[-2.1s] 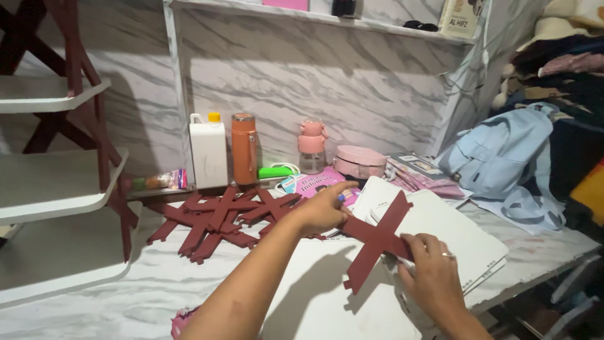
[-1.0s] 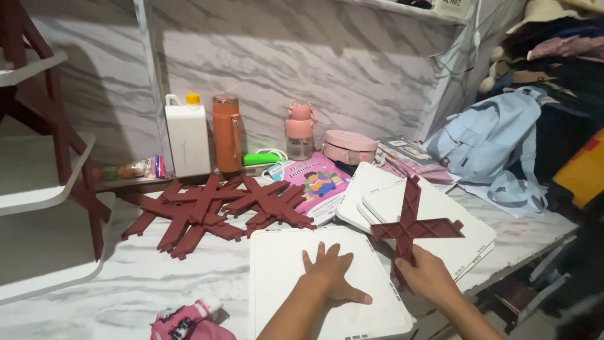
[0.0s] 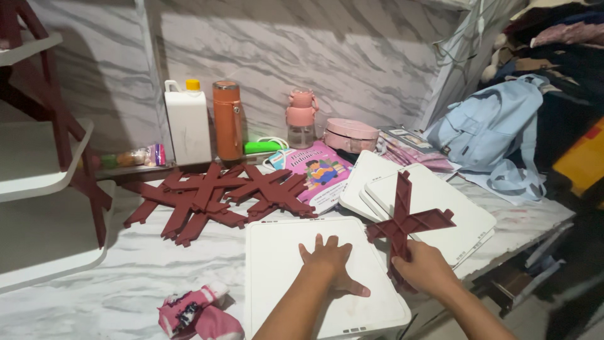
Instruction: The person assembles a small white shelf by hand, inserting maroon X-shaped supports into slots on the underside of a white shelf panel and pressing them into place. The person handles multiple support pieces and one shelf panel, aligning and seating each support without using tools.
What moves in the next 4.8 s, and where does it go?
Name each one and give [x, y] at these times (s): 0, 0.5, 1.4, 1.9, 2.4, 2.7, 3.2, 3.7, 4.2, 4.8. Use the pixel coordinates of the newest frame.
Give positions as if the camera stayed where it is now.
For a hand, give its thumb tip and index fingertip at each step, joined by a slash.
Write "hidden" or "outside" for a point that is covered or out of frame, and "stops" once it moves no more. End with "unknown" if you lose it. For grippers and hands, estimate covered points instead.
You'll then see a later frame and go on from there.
maroon X-shaped support: [401, 226] [397, 228] [397, 228] [395, 234] [393, 233] [391, 236] [394, 237] [388, 235] stops
white square shelf panel: [323, 278] [320, 279] [316, 277] [317, 276] [317, 274] [313, 273] [316, 267] [314, 268] [313, 272] [315, 274]
left hand: [365, 300]/[347, 248] [364, 302]/[345, 251] [364, 301]/[346, 249] [363, 302]/[345, 247] [363, 300]/[345, 247] [361, 302]/[345, 248] [367, 299]/[350, 250] [376, 278]/[354, 239] [372, 248]/[358, 231] [371, 255]/[357, 231]
right hand: [396, 260]/[402, 261] [393, 264]/[401, 265] [393, 266]/[405, 264] [391, 272]/[403, 270] [381, 233]/[387, 242] [382, 236]/[386, 241] [385, 237]/[390, 244] [379, 234]/[381, 240] [375, 231]/[376, 240] [379, 233]/[376, 237]

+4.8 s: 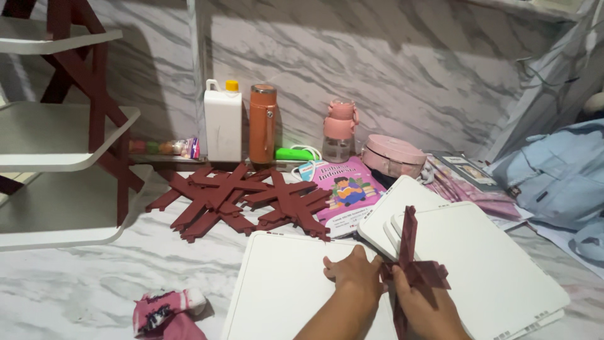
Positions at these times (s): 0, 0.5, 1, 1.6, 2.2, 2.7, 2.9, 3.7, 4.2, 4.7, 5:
maroon X-shaped support: [408, 271] [412, 272] [410, 270] [412, 267] [395, 271] [391, 261] stops
maroon X-shaped support: [281, 192] [281, 192] [281, 192] [281, 192] [281, 192] [281, 192] [281, 192] [281, 192] [281, 192] [281, 192] [278, 176]
white square shelf panel: [311, 298] [323, 307] [324, 304] [326, 304] [306, 297] [298, 278] [298, 270] [304, 260] [299, 263] stops
left hand: [385, 293]/[376, 261] [358, 311]/[348, 289] [353, 309]/[343, 289] [355, 309]/[344, 282] [310, 283]/[306, 273] [309, 291]/[302, 275] [306, 291]/[299, 271] [296, 264]/[297, 258] [282, 262]/[285, 229] [283, 251]/[286, 236] [281, 254]/[285, 238]
right hand: [397, 271]/[395, 274] [401, 272]/[403, 273] [400, 268]/[406, 275] [403, 271]/[411, 272] [384, 302]/[401, 335] [338, 302]/[349, 305] [329, 292]/[334, 285] [324, 262]/[318, 257] [305, 239]/[323, 226] [303, 224]/[304, 219] [305, 187]/[307, 178]

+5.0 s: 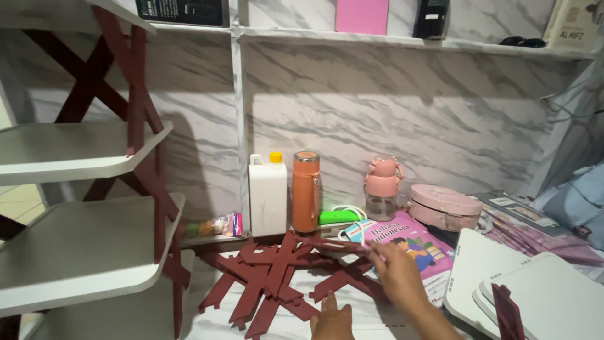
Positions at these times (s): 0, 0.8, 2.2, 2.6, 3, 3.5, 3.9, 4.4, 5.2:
maroon X-shaped support: [338, 246] [364, 224] [380, 274] [392, 267] [381, 279] [362, 273] [359, 273] [366, 276] [366, 275]
left hand: [346, 333]/[345, 311] [376, 304]/[355, 281] [344, 308]/[333, 296] [361, 329]/[338, 296] [330, 315]/[323, 284] [329, 312]/[331, 301] [328, 310]/[329, 299] [333, 316]/[332, 302] [332, 314]/[331, 301]
right hand: [372, 255]/[370, 244] [420, 237]/[417, 233] [381, 312]/[377, 295] [392, 297]/[395, 277] [395, 302]/[392, 284] [388, 303]/[387, 284] [396, 307]/[392, 293] [401, 314]/[397, 301] [402, 314]/[395, 299]

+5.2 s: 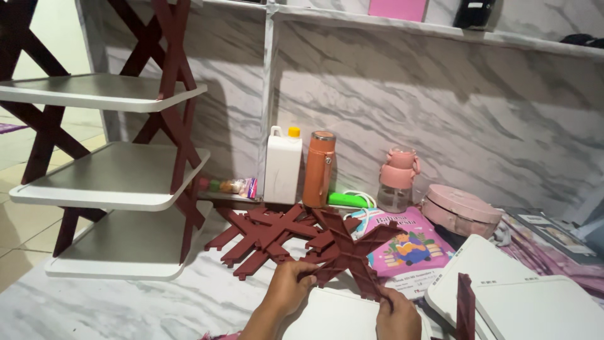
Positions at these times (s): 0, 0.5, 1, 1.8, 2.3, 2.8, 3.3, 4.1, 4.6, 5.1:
maroon X-shaped support: [352, 252] [344, 246] [353, 254] [342, 239] [324, 259] [373, 253] [356, 259] [353, 259] [355, 262] [356, 265]
left hand: [314, 279]/[316, 269] [312, 272]/[316, 265] [310, 277]/[314, 270] [296, 248]/[301, 239] [309, 237]/[330, 219] [301, 261]/[305, 242] [312, 280]/[317, 272] [310, 279]/[315, 271] [310, 280]/[317, 274] [309, 282]/[316, 277]
right hand: [385, 300]/[382, 286] [400, 307]/[388, 288] [391, 304]/[386, 289] [400, 289]/[407, 272] [353, 272]/[345, 231] [384, 283]/[385, 271] [374, 289]/[375, 273] [379, 297]/[383, 284] stops

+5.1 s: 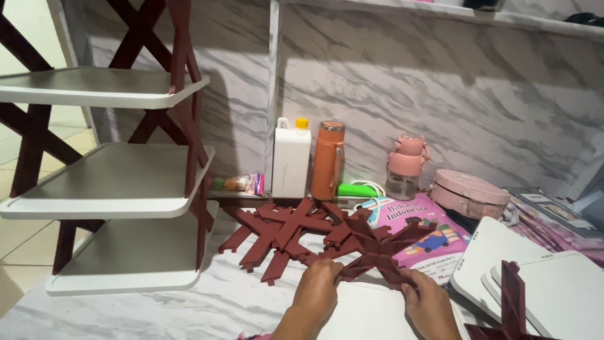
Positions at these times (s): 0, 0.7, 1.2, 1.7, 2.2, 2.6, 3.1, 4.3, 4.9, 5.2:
maroon X-shaped support: [378, 255] [380, 256] [380, 254] [381, 255] [379, 255] [380, 257] [389, 263] [377, 250] [376, 271] [376, 271]
maroon X-shaped support: [270, 235] [270, 235] [270, 235] [270, 235] [270, 235] [270, 235] [273, 237] [315, 200] [378, 269] [386, 292]
left hand: [335, 276]/[340, 270] [341, 277]/[342, 274] [337, 276]/[342, 272] [334, 285]/[340, 279] [338, 283]/[339, 276] [312, 257]/[317, 239] [329, 250]/[333, 243] [258, 246]/[262, 229] [310, 295]/[314, 271] [322, 324]/[330, 311]
right hand: [404, 286]/[405, 274] [402, 284]/[405, 276] [401, 285]/[403, 275] [402, 286]/[403, 274] [399, 285]/[401, 274] [399, 289]/[401, 274] [410, 289]/[406, 275] [396, 274]/[392, 268] [381, 286]/[383, 304] [392, 302]/[394, 321]

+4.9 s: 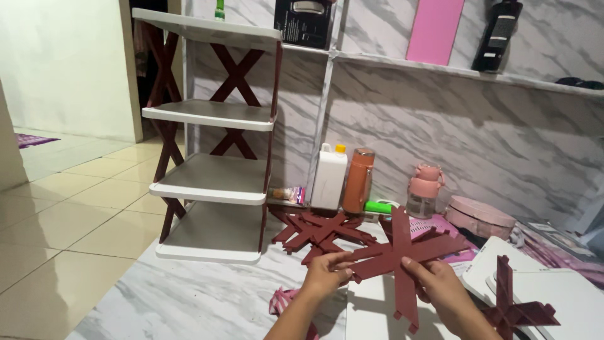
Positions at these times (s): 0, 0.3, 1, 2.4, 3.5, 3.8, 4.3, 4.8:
maroon X-shaped support: [403, 254] [409, 272] [427, 319] [428, 339] outside [426, 338] [419, 329] [421, 337]
white square shelf panel: [396, 310] [396, 310] [396, 310] [396, 310] [396, 310] [396, 310] [415, 318] [416, 323]
left hand: [350, 271]/[352, 255] [358, 293]/[364, 286] outside outside outside outside outside outside
right hand: [406, 260]/[407, 276] [414, 274]/[415, 290] [432, 326]/[433, 337] outside outside outside outside outside

